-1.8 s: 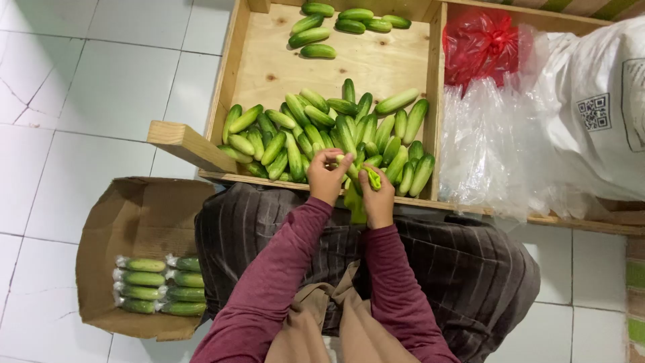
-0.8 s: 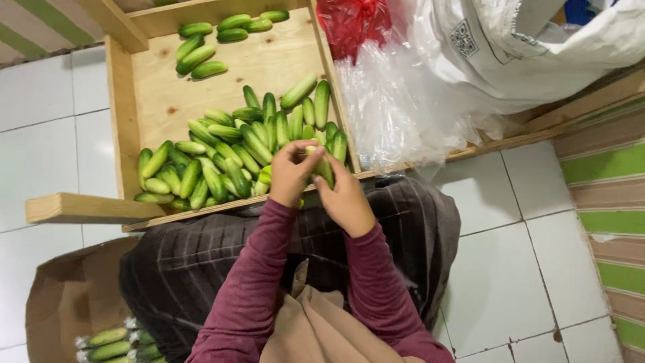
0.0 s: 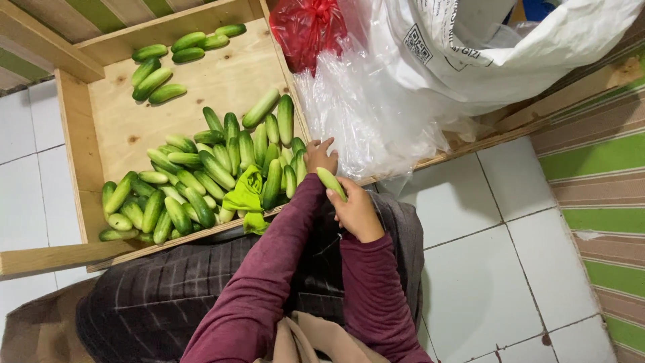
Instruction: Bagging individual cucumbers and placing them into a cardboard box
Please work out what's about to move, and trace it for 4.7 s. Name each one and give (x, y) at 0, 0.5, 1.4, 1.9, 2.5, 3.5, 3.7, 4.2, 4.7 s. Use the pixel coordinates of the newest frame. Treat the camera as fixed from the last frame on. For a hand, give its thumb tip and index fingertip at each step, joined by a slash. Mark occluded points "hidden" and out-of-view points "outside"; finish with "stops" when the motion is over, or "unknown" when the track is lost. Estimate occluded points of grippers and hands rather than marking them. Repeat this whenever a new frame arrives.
pale green cucumber: (334, 186) (340, 177) (359, 186) (354, 205) (257, 254) (175, 269) (161, 263) (201, 245) (181, 273)
clear plastic bag: hidden (332, 144) (320, 204) (288, 248) (210, 263) (191, 240) (206, 242) (211, 252) (189, 267)
left hand: (337, 151)/(333, 140) (321, 152)/(321, 140) (300, 210)/(303, 212) (254, 270)/(248, 278) (214, 252)/(218, 240) (189, 249)/(171, 238) (202, 248)/(184, 234) (202, 253)/(201, 245) (203, 257)/(209, 249)
right hand: (330, 191)/(330, 181) (339, 181)/(338, 170) (354, 168)/(360, 172) (329, 189)/(352, 190) (228, 249)/(249, 249) (175, 272)/(174, 253) (168, 265)/(159, 249) (142, 292)/(125, 245) (164, 265)/(165, 270)

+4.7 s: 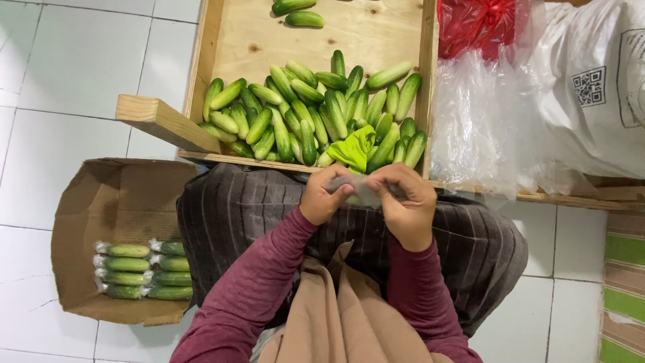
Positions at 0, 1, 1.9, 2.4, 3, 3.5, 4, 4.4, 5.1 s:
pale green cucumber: (348, 191) (339, 172) (321, 170) (344, 179) (345, 181) (351, 188) (360, 196) (364, 201) (326, 172)
clear plastic bag: (358, 189) (353, 127) (314, 127) (371, 142) (376, 145) (386, 157) (394, 181) (400, 191) (330, 121)
left hand: (355, 186)/(353, 181) (354, 175)/(349, 164) (332, 153)/(337, 161) (365, 176)/(363, 178) (370, 181)/(366, 181) (373, 190)/(365, 188) (379, 202)/(376, 206) (383, 210)/(380, 213) (338, 152)/(334, 158)
right hand: (368, 177)/(368, 181) (352, 188)/(355, 178) (360, 175)/(357, 164) (376, 166)/(375, 161) (372, 171)/(373, 162) (363, 180)/(364, 168) (423, 168)/(419, 155) (452, 161)/(440, 159) (340, 180)/(338, 159)

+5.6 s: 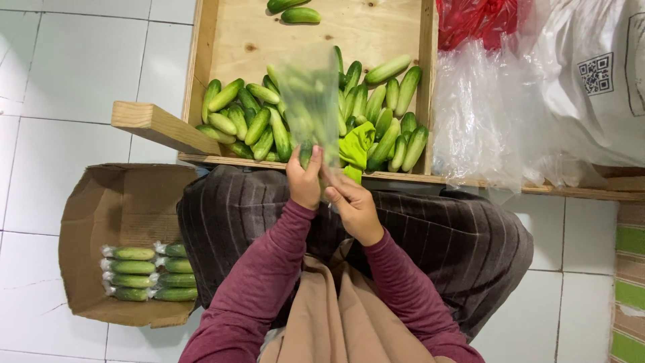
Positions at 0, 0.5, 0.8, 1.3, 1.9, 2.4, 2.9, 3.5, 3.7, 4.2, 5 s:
pale green cucumber: (310, 164) (316, 167) (322, 170) (325, 170) (329, 170) (326, 169) (341, 176) (337, 166) (337, 166) (329, 167) (331, 202)
clear plastic bag: (310, 116) (326, 115) (327, 116) (338, 117) (319, 122) (307, 127) (326, 124) (315, 124) (315, 124) (319, 128) (352, 165)
left hand: (312, 144)/(313, 152) (301, 161)/(310, 156) (313, 154)/(310, 147) (331, 150)/(331, 141) (347, 164)/(335, 152) (317, 143)/(330, 148) (349, 155)/(347, 146) (333, 151)/(333, 139) (337, 151)/(336, 139) (331, 149)/(331, 144) (356, 171)/(364, 163)
right hand: (325, 186)/(319, 171) (325, 193)/(319, 176) (334, 185)/(329, 169) (334, 187)/(329, 182) (323, 188)/(333, 158) (328, 185)/(330, 163) (348, 176)/(347, 156) (354, 169)/(351, 166) (356, 168)/(353, 168) (328, 185)/(334, 174) (387, 156)/(390, 139)

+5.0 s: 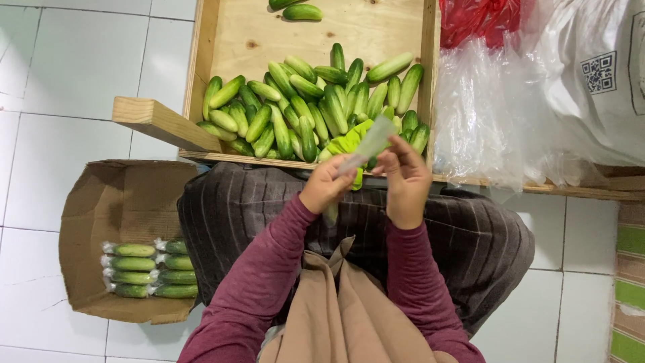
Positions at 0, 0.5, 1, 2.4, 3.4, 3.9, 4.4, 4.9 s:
pale green cucumber: (332, 200) (332, 218) (333, 222) (351, 203) (367, 174) (350, 162) (347, 176) (344, 198)
clear plastic bag: (353, 163) (363, 188) (356, 189) (362, 186) (362, 171) (346, 159) (340, 165) (344, 190)
left hand: (357, 169)/(365, 162) (374, 197)/(368, 212) (354, 167)/(355, 199) (370, 191)/(373, 187) (341, 155)/(339, 153) (340, 151)/(337, 149) (339, 160)/(335, 159) (347, 166)/(346, 166)
right hand: (388, 154)/(391, 137) (416, 149)/(414, 155) (348, 185)/(351, 174) (414, 157)/(405, 164) (330, 166)/(329, 175) (328, 172)/(331, 166) (339, 168)/(330, 167) (352, 167)/(354, 162)

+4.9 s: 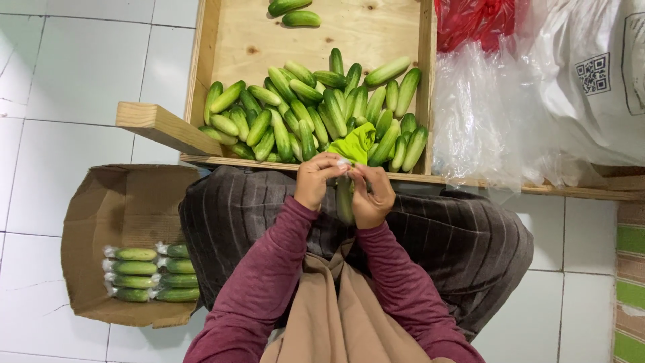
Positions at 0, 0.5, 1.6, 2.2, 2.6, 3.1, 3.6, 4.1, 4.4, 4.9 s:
pale green cucumber: (345, 200) (355, 198) (346, 190) (352, 188) (351, 205) (349, 215) (315, 191) (144, 225) (130, 244) (143, 238)
clear plastic bag: (345, 192) (354, 190) (346, 183) (356, 181) (358, 196) (354, 207) (314, 182) (136, 221) (126, 244) (139, 238)
left hand: (348, 168)/(346, 168) (356, 173)/(350, 167) (345, 164)/(347, 157) (358, 172)/(363, 163) (371, 182)/(370, 158) (372, 190)/(373, 167) (309, 153)/(297, 153) (105, 243)/(122, 233) (190, 235)/(182, 234) (180, 248)/(165, 243)
right hand: (352, 169)/(355, 164) (370, 159)/(372, 151) (351, 169)/(353, 164) (363, 165)/(360, 165) (384, 160)/(379, 164) (394, 166)/(387, 167) (326, 179)/(305, 176) (174, 238)/(168, 219) (146, 249)/(147, 241) (158, 241)/(158, 229)

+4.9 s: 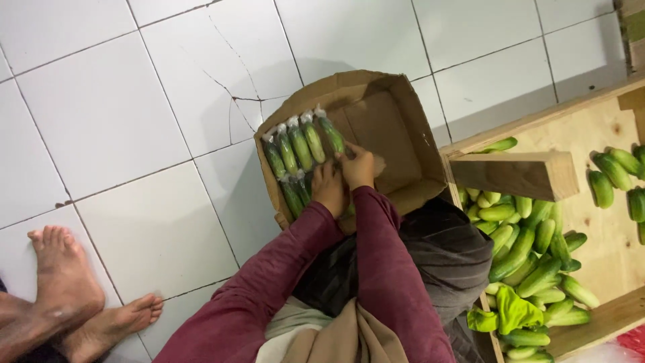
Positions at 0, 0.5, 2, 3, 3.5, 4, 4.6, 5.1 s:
lime green cloth: (512, 311) (512, 311) (512, 311) (514, 314) (532, 324) (574, 358) (551, 345) (548, 329)
dark green cucumber: hidden hidden hidden hidden (559, 298) outside (566, 362) (570, 337)
left hand: (349, 190)/(342, 167) (343, 178)/(339, 151) (566, 361)/(583, 335) (538, 288)/(543, 283) (513, 291)/(549, 265) (547, 355)/(590, 340) (542, 319)/(542, 321) (535, 284)/(532, 288)
right hand: (337, 154)/(344, 144) (340, 156)/(337, 144) (540, 341)/(560, 338) (520, 316)/(527, 323) (539, 337)/(541, 329) outside (543, 354)/(590, 354) (528, 341)/(568, 341)

